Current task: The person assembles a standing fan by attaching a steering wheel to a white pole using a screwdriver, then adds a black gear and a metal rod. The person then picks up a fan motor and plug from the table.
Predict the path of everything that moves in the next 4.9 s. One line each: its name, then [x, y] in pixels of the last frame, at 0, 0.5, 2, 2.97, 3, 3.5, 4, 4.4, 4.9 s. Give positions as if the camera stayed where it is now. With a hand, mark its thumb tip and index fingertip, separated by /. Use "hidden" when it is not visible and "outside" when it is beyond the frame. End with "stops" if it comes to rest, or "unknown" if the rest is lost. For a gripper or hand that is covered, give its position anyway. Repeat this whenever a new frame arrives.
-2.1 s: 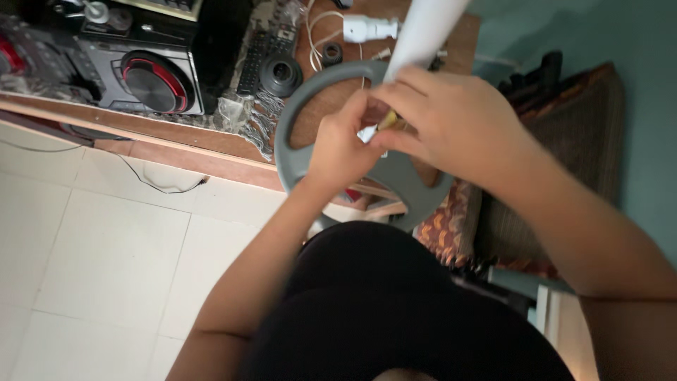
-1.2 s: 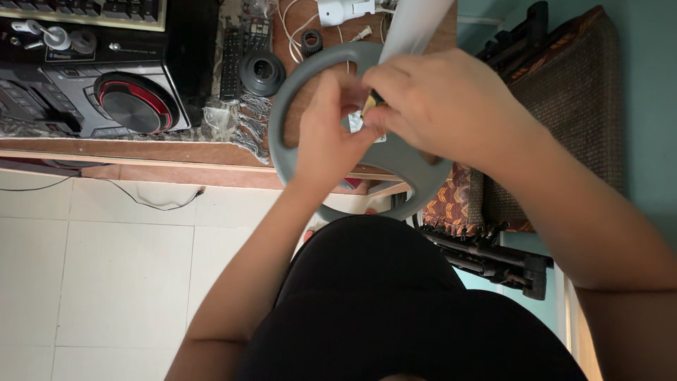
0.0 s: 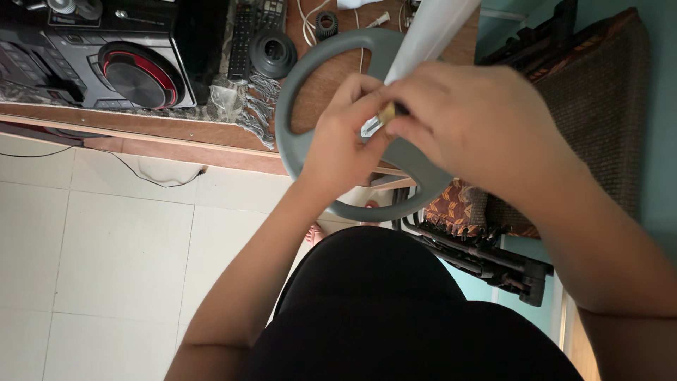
yellow and black screwdriver: [387, 113] [400, 97] [403, 78] [392, 75] [389, 77] [372, 89] [376, 80] [379, 90] [372, 112]
left hand: [393, 130]/[394, 87] [392, 125]/[390, 66] [397, 106]/[394, 76] [391, 101]/[391, 71] [391, 101]/[392, 71] [396, 97]/[392, 69] [396, 94]/[392, 65] [394, 101]/[392, 80] [390, 101]/[389, 85]
right hand: [391, 137]/[407, 105] [380, 113]/[409, 94] [393, 102]/[435, 81] [390, 98]/[417, 74] [393, 100]/[414, 75] [392, 102]/[396, 74] [388, 85]/[404, 54] [391, 102]/[403, 81] [386, 93]/[402, 76]

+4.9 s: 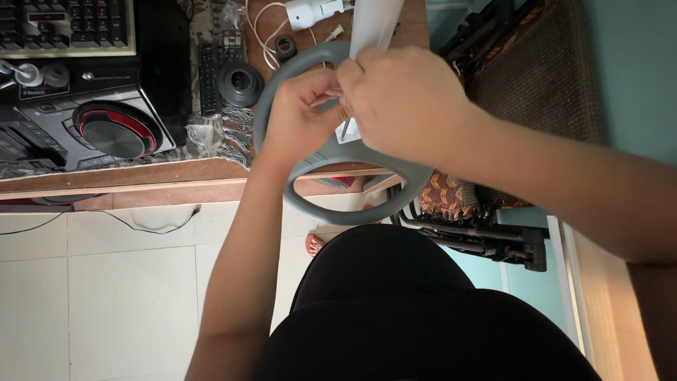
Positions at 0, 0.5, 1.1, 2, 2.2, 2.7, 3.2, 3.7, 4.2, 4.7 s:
yellow and black screwdriver: [347, 120] [439, 132] [519, 143] [448, 70] [430, 61] [420, 55] [425, 70] stops
dark gray round plastic cover: [240, 85] [240, 85] [240, 85] [240, 85] [240, 85] [240, 85] [240, 85] [237, 77] [215, 2] outside
left hand: [358, 107]/[355, 93] [365, 132]/[368, 100] [349, 184]/[345, 165] [336, 186]/[332, 176] [330, 202]/[335, 201] [387, 284]/[387, 286] [327, 265]/[337, 257] [240, 104]/[238, 89] [202, 23]/[194, 15] unknown
right hand: [350, 102]/[361, 83] [362, 109]/[379, 94] [515, 122]/[517, 118] [461, 95]/[465, 92] [441, 91]/[450, 83] [432, 86]/[440, 71] [449, 106]/[462, 95] [443, 161]/[456, 151] [440, 169]/[454, 158] [477, 51]/[496, 5]

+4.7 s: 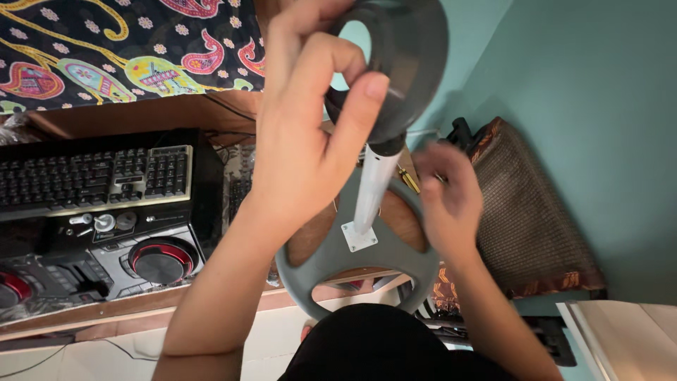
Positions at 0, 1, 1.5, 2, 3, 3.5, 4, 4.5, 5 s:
dark gray round plastic cover: [386, 61] [403, 116] [390, 145] [365, 213] [359, 241] stops
black ribbed locking collar: hidden hidden hidden hidden [303, 150] [397, 84] [396, 115] [385, 126] [380, 129]
left hand: [381, 77]/[356, 79] [402, 152]/[397, 123] [400, 171]/[361, 99] [314, 179]/[284, 155] [304, 154]/[295, 140] [408, 116]/outside [409, 163]/[350, 34] [405, 176]/[351, 87] [398, 180]/[350, 101]
right hand: [427, 184]/[433, 156] [419, 204]/[420, 184] [413, 177]/[415, 127] [386, 213]/[384, 189] [411, 264]/[410, 252] [476, 166]/[468, 147] [425, 132]/[371, 90] [386, 121]/[398, 88] [376, 137]/[363, 94]

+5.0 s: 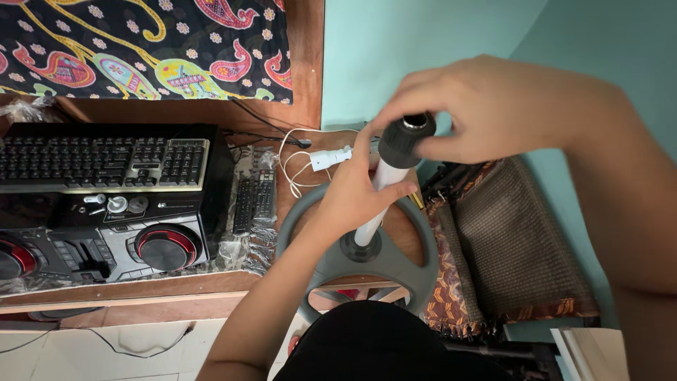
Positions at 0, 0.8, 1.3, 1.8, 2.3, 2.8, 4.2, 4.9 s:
black ribbed locking collar: [405, 141] [402, 138] [399, 138] [398, 144] [399, 136] [396, 137] [400, 132] [402, 124]
chrome metal rod: [415, 121] [415, 121] [408, 116] [404, 123] [404, 118] [404, 122] [409, 115] [404, 109]
left hand: [412, 188]/[377, 113] [412, 189]/[375, 116] [411, 190]/[374, 119] [435, 176]/[383, 99] [420, 162]/[389, 92] [420, 164]/[408, 79] [424, 156]/[419, 131] [433, 153]/[435, 119]
right hand: [402, 147]/[394, 109] [404, 153]/[383, 108] [418, 134]/[419, 127] [412, 135]/[421, 129] [418, 133]/[425, 130] [414, 136]/[421, 131] [422, 127]/[428, 126] [413, 121]/[418, 118]

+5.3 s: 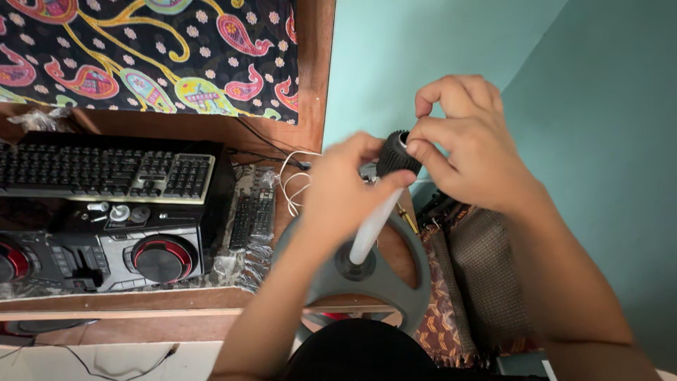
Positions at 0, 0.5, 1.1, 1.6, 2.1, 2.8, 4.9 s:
black ribbed locking collar: [399, 157] [400, 159] [401, 164] [403, 157] [408, 162] [418, 167] [439, 155]
chrome metal rod: [405, 140] [405, 139] [405, 146] [424, 93] [464, 56] [483, 46] hidden
left hand: [409, 183]/[382, 143] [397, 183]/[381, 140] [400, 174]/[359, 103] [432, 167]/[408, 136] [405, 179]/[390, 124] [419, 188]/[356, 109] [466, 171]/[438, 114]
right hand: [415, 149]/[419, 145] [416, 151]/[422, 148] [417, 157]/[420, 154] [467, 51]/[479, 52] outside outside unknown

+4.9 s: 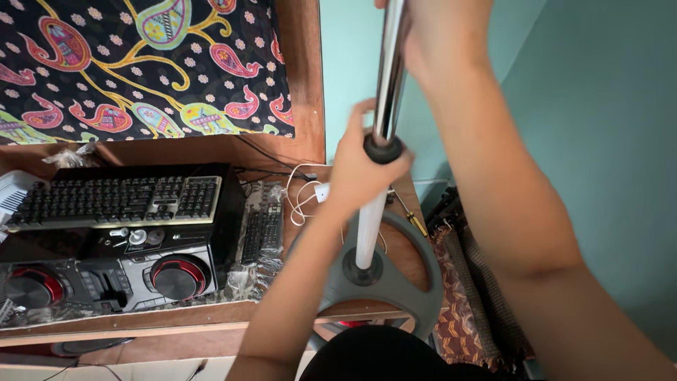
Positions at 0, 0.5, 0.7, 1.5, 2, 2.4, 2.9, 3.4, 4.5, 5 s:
gray wheel-shaped fan base with white pole: [363, 269] [363, 269] [363, 269] [363, 269] [363, 269] [363, 269] [363, 269] [363, 269] [368, 275] [313, 363]
dark gray round plastic cover: [363, 267] [363, 267] [363, 267] [363, 267] [363, 267] [363, 267] [363, 267] [363, 267] [368, 273] outside
black ribbed locking collar: [383, 150] [379, 167] [379, 167] [377, 166] [378, 167] [382, 165] [378, 154] [378, 160] [407, 186] outside
chrome metal rod: hidden [387, 49] [383, 46] [386, 55] [387, 51] [393, 56] [393, 56] [393, 56] [413, 132] hidden
left hand: [410, 163]/[379, 112] [387, 129]/[394, 118] [388, 120]/[397, 112] [394, 125]/[397, 120] [396, 128]/[395, 124] [373, 202]/[343, 131] [391, 205]/[389, 192] [396, 201]/[391, 200] [456, 120]/[444, 111] unknown

